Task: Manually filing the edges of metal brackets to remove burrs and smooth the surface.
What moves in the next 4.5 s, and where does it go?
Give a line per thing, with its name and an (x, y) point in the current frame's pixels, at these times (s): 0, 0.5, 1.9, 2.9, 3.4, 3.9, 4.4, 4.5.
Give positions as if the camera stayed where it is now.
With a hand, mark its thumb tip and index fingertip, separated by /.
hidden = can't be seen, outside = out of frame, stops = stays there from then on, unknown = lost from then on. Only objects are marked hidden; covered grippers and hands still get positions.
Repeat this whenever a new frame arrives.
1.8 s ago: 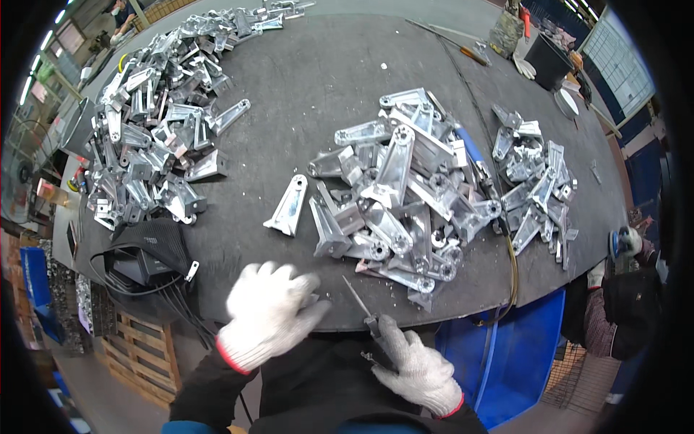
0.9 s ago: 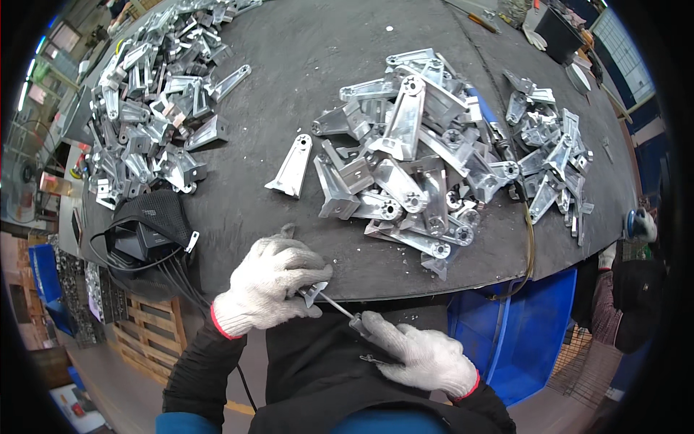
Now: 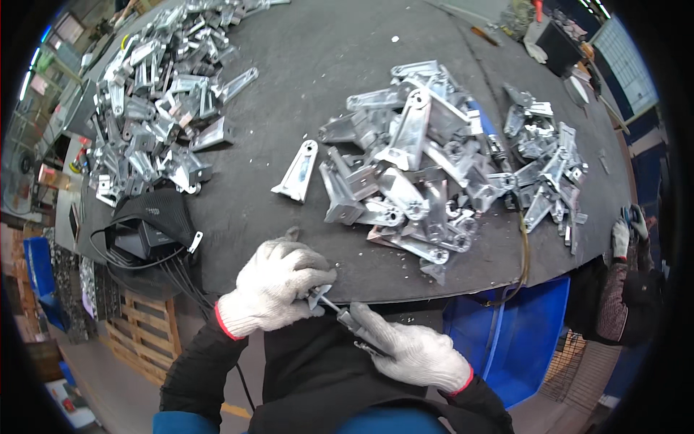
handheld metal filing tool: (350, 321) (410, 320) (355, 302) (384, 310) (376, 329) (369, 324) (375, 333) (376, 331)
silver metal bracket: (317, 296) (292, 248) (326, 278) (317, 201) stops
silver metal bracket: (188, 169) (188, 169) (188, 169) (315, 251) (330, 287) (332, 294) (343, 298) (345, 299)
left hand: (313, 305)/(331, 278) (290, 253)/(264, 218) (312, 290)/(309, 283) (333, 292)/(332, 257) (322, 313)/(346, 270) (326, 312)/(347, 276) (337, 307)/(354, 278) (337, 305)/(354, 277)
right hand: (379, 357)/(360, 306) (403, 366)/(427, 307) (380, 357)/(353, 315) (384, 359)/(402, 301) (384, 369)/(385, 316) (388, 366)/(382, 319) (380, 376)/(390, 306) (379, 376)/(393, 305)

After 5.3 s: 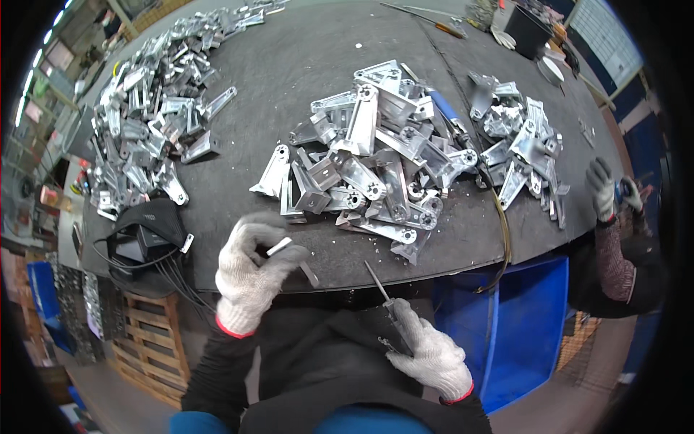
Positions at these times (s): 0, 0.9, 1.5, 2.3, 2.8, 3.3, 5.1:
handheld metal filing tool: (394, 310) (338, 307) (385, 315) (373, 275) (381, 279) (386, 300) (370, 342)
silver metal bracket: (291, 258) (303, 277) (260, 276) (260, 209) (268, 171) stops
silver metal bracket: hidden hidden hidden hidden (167, 172) (285, 265) (319, 298)
left hand: (301, 258)/(282, 239) (291, 291)/(288, 276) (273, 302)/(266, 263) (263, 222)/(255, 210) (186, 200)/(193, 189) (256, 275)/(253, 257) (313, 308)/(322, 280)
right hand: (391, 357)/(396, 302) (348, 357)/(347, 291) (387, 369)/(385, 310) (378, 324)/(378, 267) (384, 320)/(384, 266) (386, 348)/(392, 294) (371, 374)/(373, 318)

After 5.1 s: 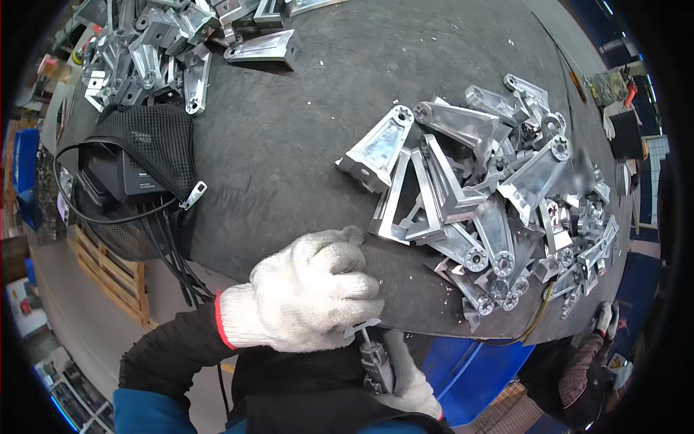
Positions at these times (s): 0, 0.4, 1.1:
handheld metal filing tool: (373, 358) (380, 353) (414, 352)
silver metal bracket: (361, 324) (367, 322) (385, 283)
left hand: (346, 329)/(376, 307) (347, 325)/(379, 302) (367, 306)/(346, 294)
right hand: (362, 390)/(385, 334) (370, 392)/(401, 337) (383, 398)/(429, 342)

